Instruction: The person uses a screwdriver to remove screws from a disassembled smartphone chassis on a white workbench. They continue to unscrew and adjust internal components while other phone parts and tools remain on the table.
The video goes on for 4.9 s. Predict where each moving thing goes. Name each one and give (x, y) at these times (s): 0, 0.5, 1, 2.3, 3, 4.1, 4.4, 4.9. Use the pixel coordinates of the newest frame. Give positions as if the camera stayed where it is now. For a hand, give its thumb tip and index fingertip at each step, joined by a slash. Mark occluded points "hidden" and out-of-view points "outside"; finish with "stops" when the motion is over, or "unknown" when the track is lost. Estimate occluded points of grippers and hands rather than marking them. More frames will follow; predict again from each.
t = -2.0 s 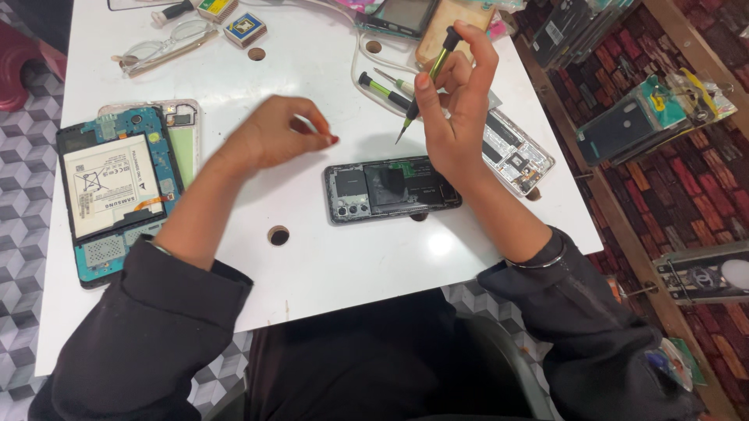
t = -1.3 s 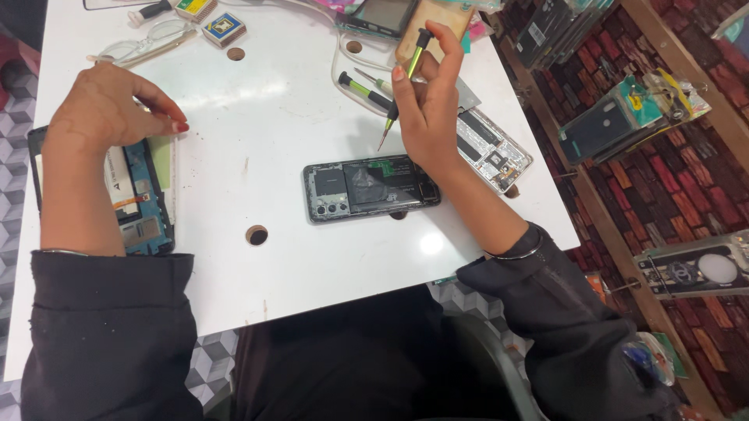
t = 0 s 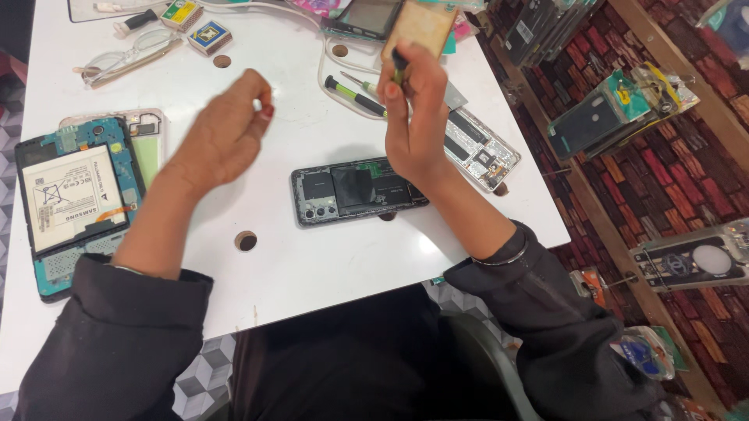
black and green precision screwdriver: (399, 80) (355, 169) (359, 148) (363, 138) (364, 137) (347, 188) (350, 180) (353, 165)
left hand: (262, 116)/(262, 102) (324, 144)/(322, 145) (325, 143)/(326, 137) (305, 122)/(309, 128) (306, 125)/(311, 127) (309, 127)/(312, 131) stops
right hand: (388, 83)/(406, 49) (346, 151)/(322, 145) (357, 137)/(330, 129) (346, 144)/(329, 131) (335, 140)/(332, 133) (344, 190)/(329, 190) (336, 200)/(330, 187) (335, 178)/(332, 167)

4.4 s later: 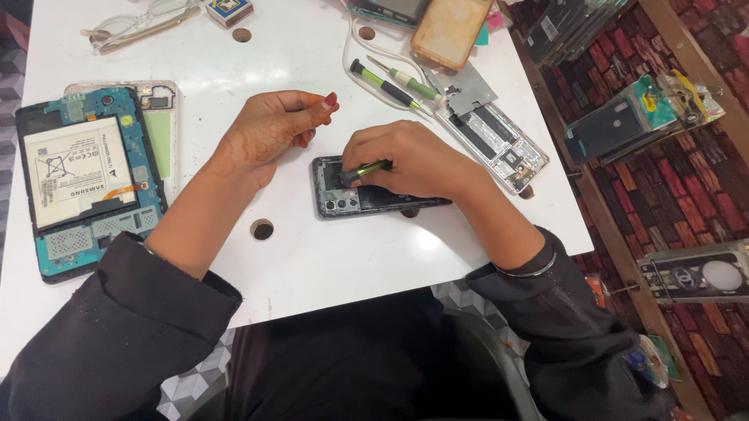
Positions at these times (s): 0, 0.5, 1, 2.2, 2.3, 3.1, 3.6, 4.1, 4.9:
black and green precision screwdriver: (374, 167) (378, 152) (366, 162) (344, 171) (342, 171) (332, 170) (339, 176) (342, 175) (337, 171)
right hand: (358, 188)/(353, 174) (357, 164)/(355, 152) (352, 175)/(347, 163) (338, 183)/(323, 168) (338, 182)/(322, 168) (325, 182)/(320, 165) (335, 187)/(323, 173) (336, 185)/(323, 173) (338, 179)/(326, 164)

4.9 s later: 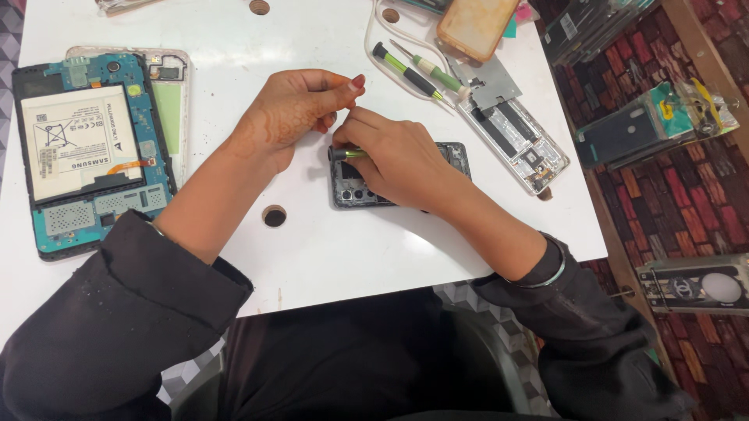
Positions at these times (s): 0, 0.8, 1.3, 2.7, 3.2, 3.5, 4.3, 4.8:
black and green precision screwdriver: (355, 153) (354, 150) (361, 142) (407, 105) (423, 97) (422, 98) (419, 84) (375, 112)
left hand: (364, 89)/(359, 101) (365, 89)/(359, 101) (362, 87)/(358, 100) (354, 87)/(366, 93) (324, 132)/(330, 140) (324, 147)/(330, 155) (323, 144)/(318, 137) (325, 151)/(324, 144)
right hand: (354, 162)/(344, 145) (345, 159)/(342, 145) (345, 151)/(346, 142) (379, 91)/(376, 101) (394, 75)/(383, 77) (394, 75)/(382, 77) (449, 37)/(407, 57) (390, 84)/(376, 96)

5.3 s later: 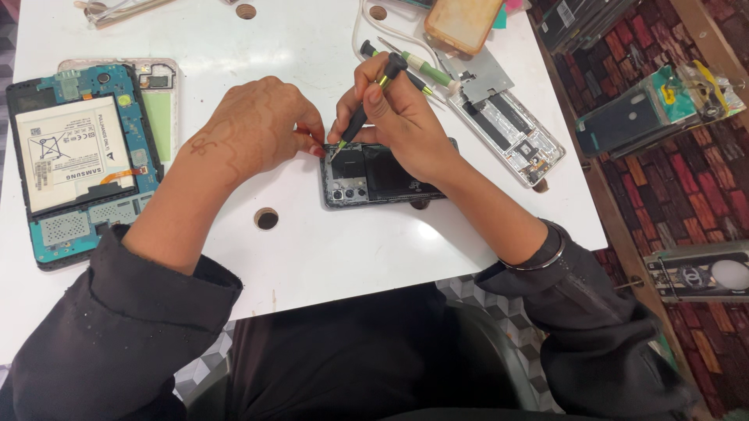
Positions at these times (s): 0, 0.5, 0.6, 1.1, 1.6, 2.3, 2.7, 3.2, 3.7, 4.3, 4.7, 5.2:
black and green precision screwdriver: (362, 113) (358, 120) (358, 121) (340, 126) (338, 136) (342, 131) (338, 129) (340, 140) (341, 131) (348, 125) stops
left hand: (317, 153)/(317, 146) (311, 147)/(310, 143) (312, 150)/(309, 140) (316, 151)/(309, 142) (315, 148)/(309, 138) (314, 163)/(307, 145) (318, 166)/(314, 146) (316, 167)/(315, 152) (323, 99)/(328, 100) (349, 135)/(344, 101) (346, 130)/(344, 99) (348, 126)/(341, 98)
right hand: (371, 87)/(365, 97) (357, 110)/(350, 113) (342, 123)/(351, 115) (338, 141)/(355, 95) (338, 156)/(356, 117) (343, 153)/(360, 106) (343, 152)/(357, 100) (326, 165)/(344, 104) (339, 159)/(362, 104) (341, 145)/(364, 91) (340, 145)/(363, 88) (338, 145)/(358, 87)

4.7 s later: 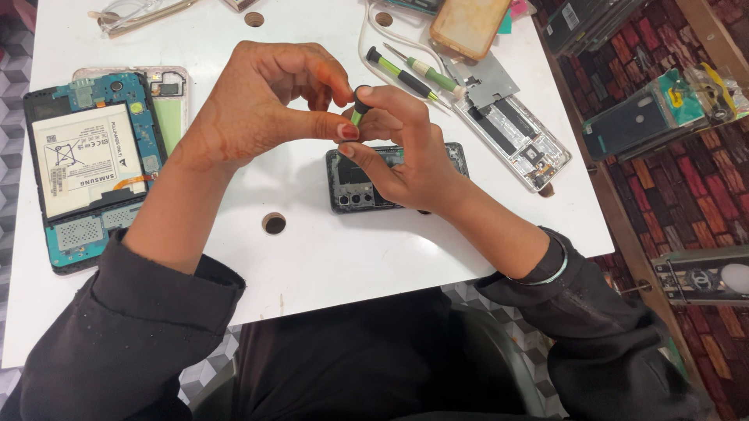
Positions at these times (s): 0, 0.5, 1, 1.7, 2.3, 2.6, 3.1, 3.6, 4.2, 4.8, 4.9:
black and green precision screwdriver: (352, 126) (351, 127) (354, 136) (361, 136) (359, 139) (356, 140) (366, 132) (375, 123) (383, 118) (416, 75) (414, 74)
left hand: (351, 132)/(349, 102) (353, 129)/(346, 101) (358, 136)/(367, 117) (359, 145)/(359, 121) (348, 153)/(351, 123) (349, 157)/(350, 126) (354, 139)/(364, 111) (335, 165)/(335, 151) (335, 165)/(334, 153) (195, 81)/(197, 72) (209, 100)/(205, 82)
right hand: (346, 147)/(368, 91) (344, 147)/(363, 90) (343, 167)/(370, 112) (355, 154)/(360, 109) (370, 157)/(373, 113) (352, 163)/(358, 111) (361, 160)/(375, 98) (372, 148)/(385, 83) (378, 139)/(403, 73) (404, 90)/(420, 29) (404, 88)/(417, 30)

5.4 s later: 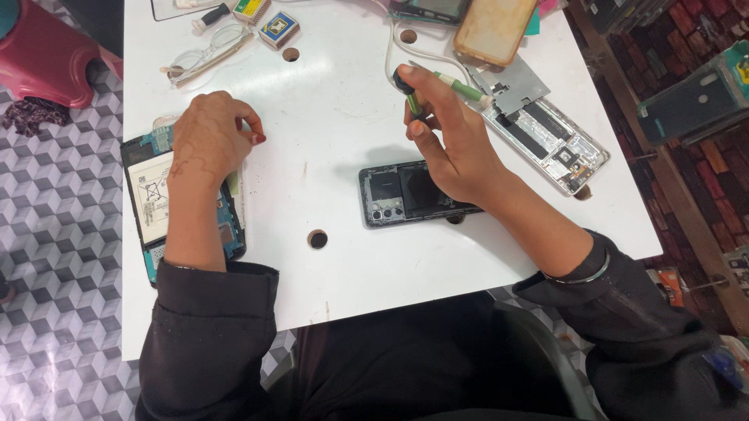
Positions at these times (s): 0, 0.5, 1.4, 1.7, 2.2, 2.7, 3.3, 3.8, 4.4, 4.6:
black and green precision screwdriver: (415, 108) (423, 115) (422, 146) (423, 145) (411, 147) (397, 147) (416, 127) stops
left hand: (254, 144)/(259, 136) (299, 116)/(302, 106) (377, 146)/(356, 141) (376, 155)/(347, 152) (378, 151)/(347, 151) (373, 150)/(350, 147) (363, 138)/(344, 137) (358, 133)/(339, 133) stops
right hand: (407, 124)/(407, 70) (408, 117)/(406, 72) (392, 149)/(393, 138) (388, 160)/(397, 145) (394, 149)/(388, 140) (398, 143)/(389, 129) (393, 135)/(395, 135) (398, 138)/(392, 134) (399, 134)/(391, 140) (395, 135)/(391, 141)

